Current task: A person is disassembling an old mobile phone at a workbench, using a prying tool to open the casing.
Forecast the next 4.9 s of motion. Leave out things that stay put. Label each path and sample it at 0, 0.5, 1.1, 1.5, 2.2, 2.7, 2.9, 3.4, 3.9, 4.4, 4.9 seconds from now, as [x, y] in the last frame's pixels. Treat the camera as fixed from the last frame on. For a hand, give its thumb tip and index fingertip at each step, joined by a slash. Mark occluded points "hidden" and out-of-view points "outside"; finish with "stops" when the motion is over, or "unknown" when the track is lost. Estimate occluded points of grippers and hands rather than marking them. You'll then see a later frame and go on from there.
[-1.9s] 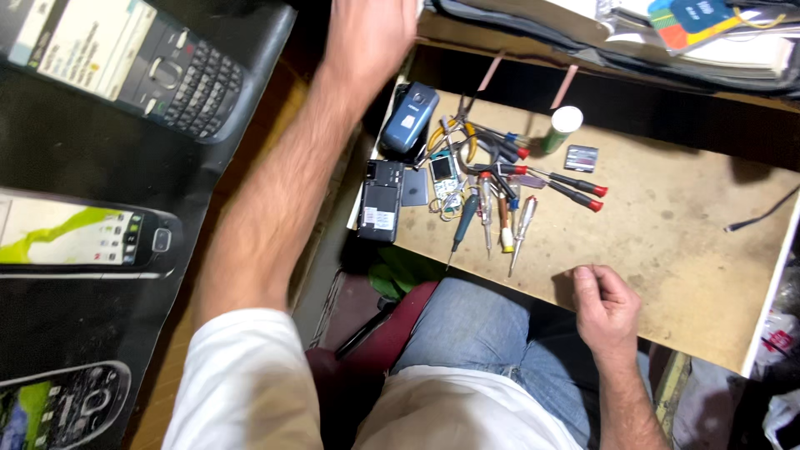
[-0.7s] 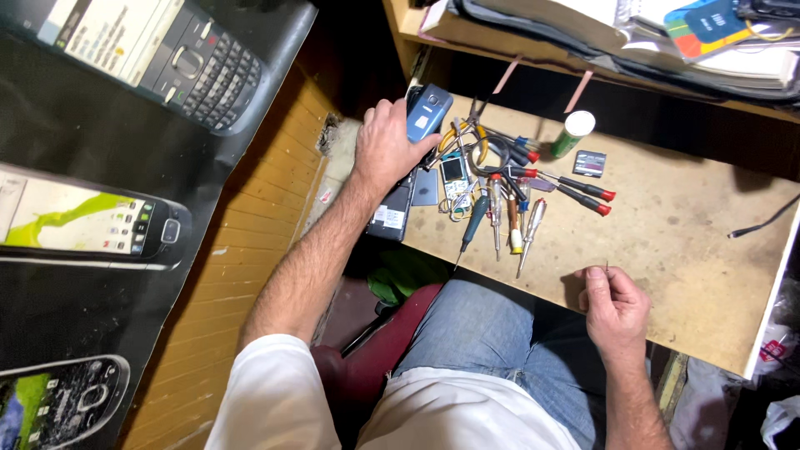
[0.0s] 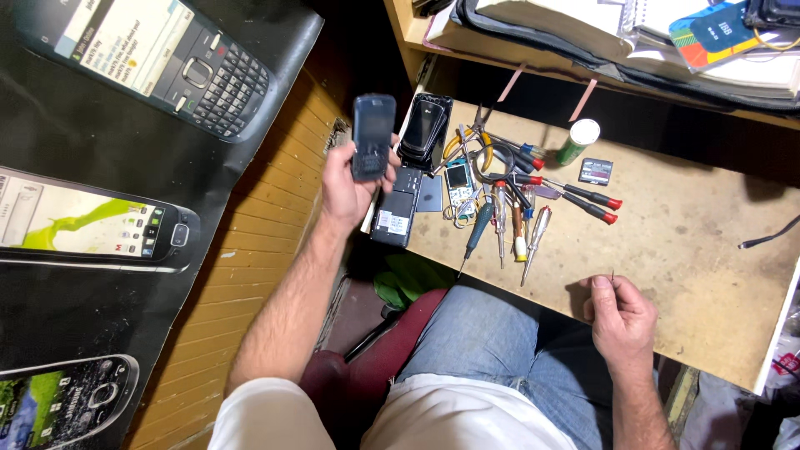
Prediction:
dark blue Nokia keyboard phone: [372, 138] [529, 211] [621, 266] [611, 262] [615, 262] [618, 272] [612, 276] [619, 268] [618, 267] [618, 266] [608, 269]
left hand: [350, 140]/[392, 137] [508, 206]/[536, 200] [618, 265]/[628, 232] [596, 230]/[648, 215] [622, 248]/[638, 236] [599, 234]/[667, 229] [592, 252]/[650, 261] [611, 254]/[659, 220] [621, 249]/[633, 211] [631, 255]/[629, 213] [634, 281]/[626, 219]
right hand: [600, 277]/[585, 282] [598, 277]/[585, 263] [633, 289]/[638, 275] [631, 298]/[624, 283] [622, 276]/[598, 288] [645, 293]/[636, 301] [634, 298]/[654, 299] [650, 287]/[658, 279] [620, 300]/[622, 277] [616, 307]/[609, 280] [610, 312]/[599, 284]

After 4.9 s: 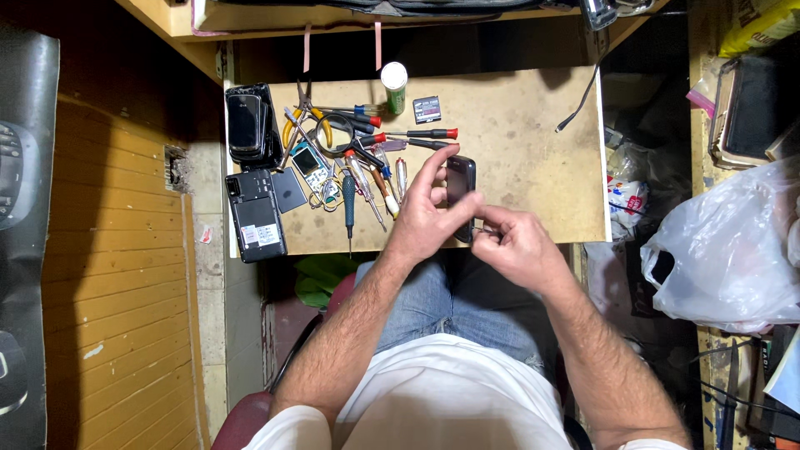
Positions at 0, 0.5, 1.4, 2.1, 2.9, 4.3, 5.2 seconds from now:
dark blue Nokia keyboard phone: [460, 198] [464, 201] [422, 189] [415, 209] [462, 201] [472, 211] [470, 211]
blue phone battery cover: hidden hidden [497, 161] [488, 134] [541, 148] stops
left hand: [479, 200]/[455, 148] [482, 211]/[458, 149] [417, 175]/[423, 137] [390, 181]/[424, 184] [448, 191]/[463, 173] [449, 195]/[464, 178] [448, 205]/[465, 179]
right hand: [479, 233]/[463, 213] [485, 238]/[470, 220] [526, 168]/[518, 166] [515, 138]/[512, 137] [533, 184]/[524, 179] [498, 200]/[496, 190] [499, 202]/[495, 193]

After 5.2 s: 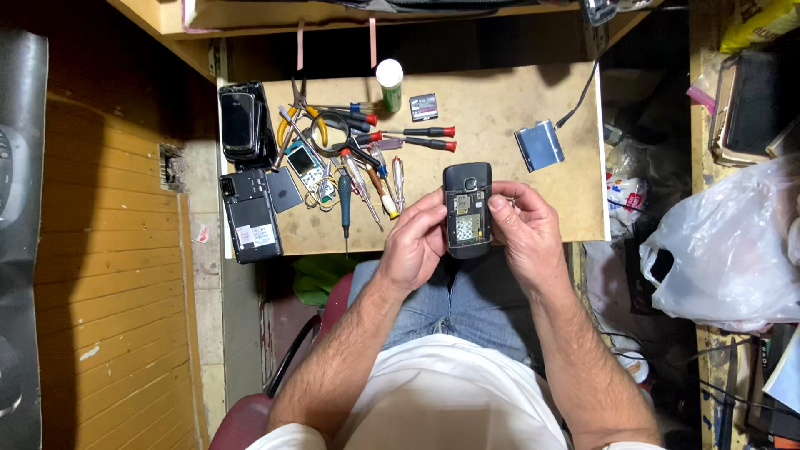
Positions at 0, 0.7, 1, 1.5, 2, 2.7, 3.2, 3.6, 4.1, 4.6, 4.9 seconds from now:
dark blue Nokia keyboard phone: [468, 210] [466, 210] [465, 207] [467, 204] [466, 204] [463, 206] [461, 206] [455, 193] [443, 199] stops
left hand: [445, 204]/[462, 177] [441, 205]/[458, 177] [440, 202]/[455, 177] [446, 201]/[457, 171] [440, 204]/[451, 178] [438, 205]/[449, 179] [437, 203]/[448, 178] [429, 195]/[434, 168] [444, 193]/[416, 144] [429, 185]/[424, 151] [438, 190]/[416, 151]
right hand: [497, 200]/[493, 191] [495, 199]/[491, 189] [495, 200]/[491, 190] [491, 196]/[486, 186] [482, 200]/[482, 181] [487, 202]/[483, 185] [485, 200]/[482, 185] [494, 207]/[495, 187] [461, 235]/[469, 217] [481, 232]/[472, 221] [477, 231]/[468, 222]

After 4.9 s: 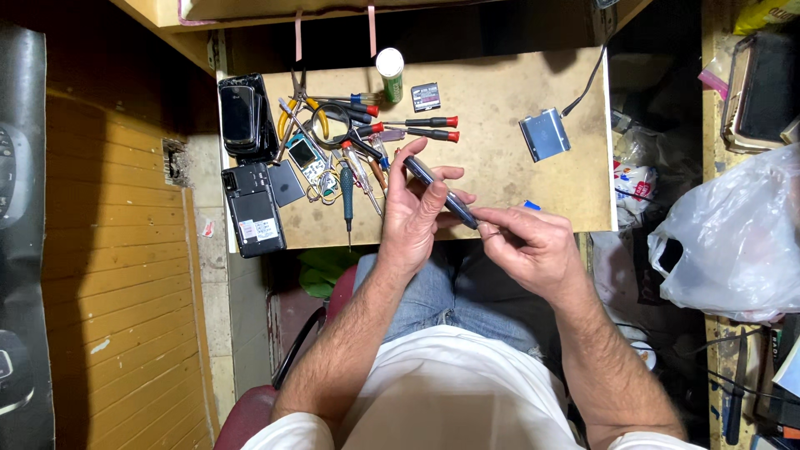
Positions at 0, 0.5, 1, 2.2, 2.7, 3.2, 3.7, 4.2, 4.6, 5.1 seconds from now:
dark blue Nokia keyboard phone: [441, 193] [442, 196] [443, 200] [448, 203] [446, 202] [439, 192] [424, 188] [420, 189] [422, 189] [407, 193]
thin metal pick tool: [490, 230] [489, 236] [484, 248] [493, 255] [485, 256] [500, 246] [456, 272] [455, 281] [445, 244] [435, 206]
left hand: [440, 182]/[418, 142] [447, 186]/[421, 146] [452, 192]/[425, 151] [450, 191]/[430, 153] [453, 191]/[436, 155] [432, 167]/[436, 133] [399, 159]/[426, 121] [390, 164]/[424, 121] [393, 170]/[419, 119] [396, 177]/[394, 154]
right hand: [480, 223]/[471, 214] [479, 230]/[471, 222] [476, 234]/[472, 227] [480, 235]/[465, 222] [477, 234]/[468, 227] [479, 220]/[471, 196] [450, 242]/[433, 222] [444, 247]/[431, 227] [447, 222]/[441, 229] [430, 230]/[426, 226]

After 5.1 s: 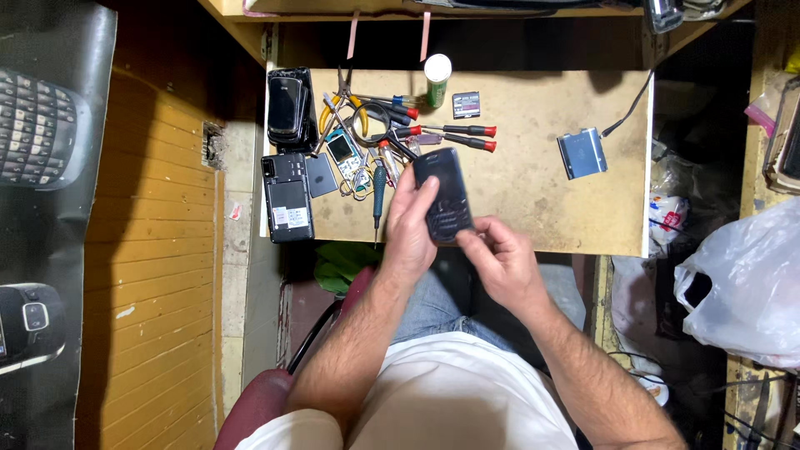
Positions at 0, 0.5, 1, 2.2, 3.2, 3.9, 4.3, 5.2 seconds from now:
dark blue Nokia keyboard phone: [442, 196] [392, 237] [373, 233] [436, 209] [521, 202] stops
clear-handled tester screwdriver: [434, 176] [434, 176] [434, 176] [516, 226] [544, 236] [567, 255] [561, 256] [544, 263]
thin metal pick tool: [467, 212] [460, 179] [448, 155] [471, 150] stops
left hand: [433, 180]/[433, 157] [382, 219]/[383, 205] [364, 214]/[364, 206] [422, 191]/[422, 171] [518, 219]/[514, 167] [520, 248]/[522, 207] [521, 246]/[522, 209] [508, 243]/[520, 208]
right hand: [461, 235]/[458, 231] [459, 180]/[462, 175] [453, 169]/[450, 159] [516, 236]/[510, 221] [526, 231]/[525, 231] [558, 258]/[559, 247] [557, 261]/[559, 257] [543, 267]/[540, 265]

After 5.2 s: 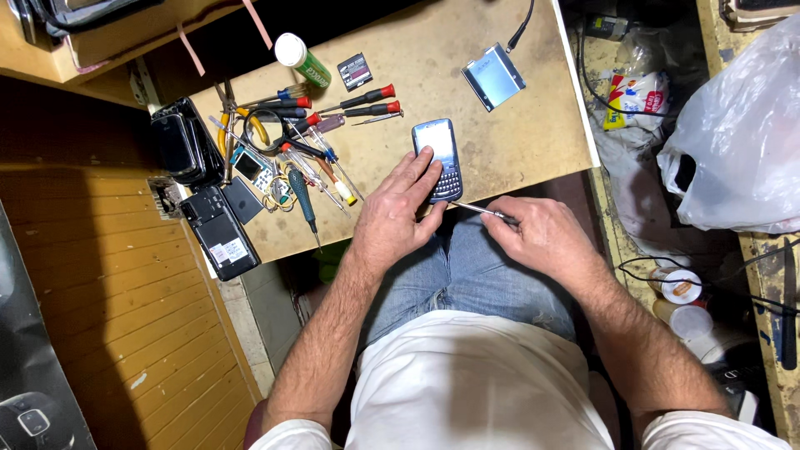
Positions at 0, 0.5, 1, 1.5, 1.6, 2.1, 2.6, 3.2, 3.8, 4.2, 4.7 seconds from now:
clear-handled tester screwdriver: [488, 212] [487, 214] [487, 214] [489, 214] [491, 213] [502, 204] [498, 199] [487, 195] [477, 191] stops
left hand: [445, 204]/[442, 164] [444, 205]/[441, 163] [444, 206]/[441, 164] [446, 205]/[441, 169] [445, 205]/[441, 168] [445, 207]/[442, 168] [445, 206]/[442, 167] [455, 202]/[439, 167] [463, 198]/[442, 151] stops
right hand: [487, 217]/[487, 215] [485, 218]/[484, 216] [484, 217]/[481, 218] [482, 215]/[485, 215] [485, 216]/[487, 216] [496, 206]/[498, 207] [495, 201]/[500, 206] [482, 195]/[493, 208] [478, 197]/[486, 213] stops

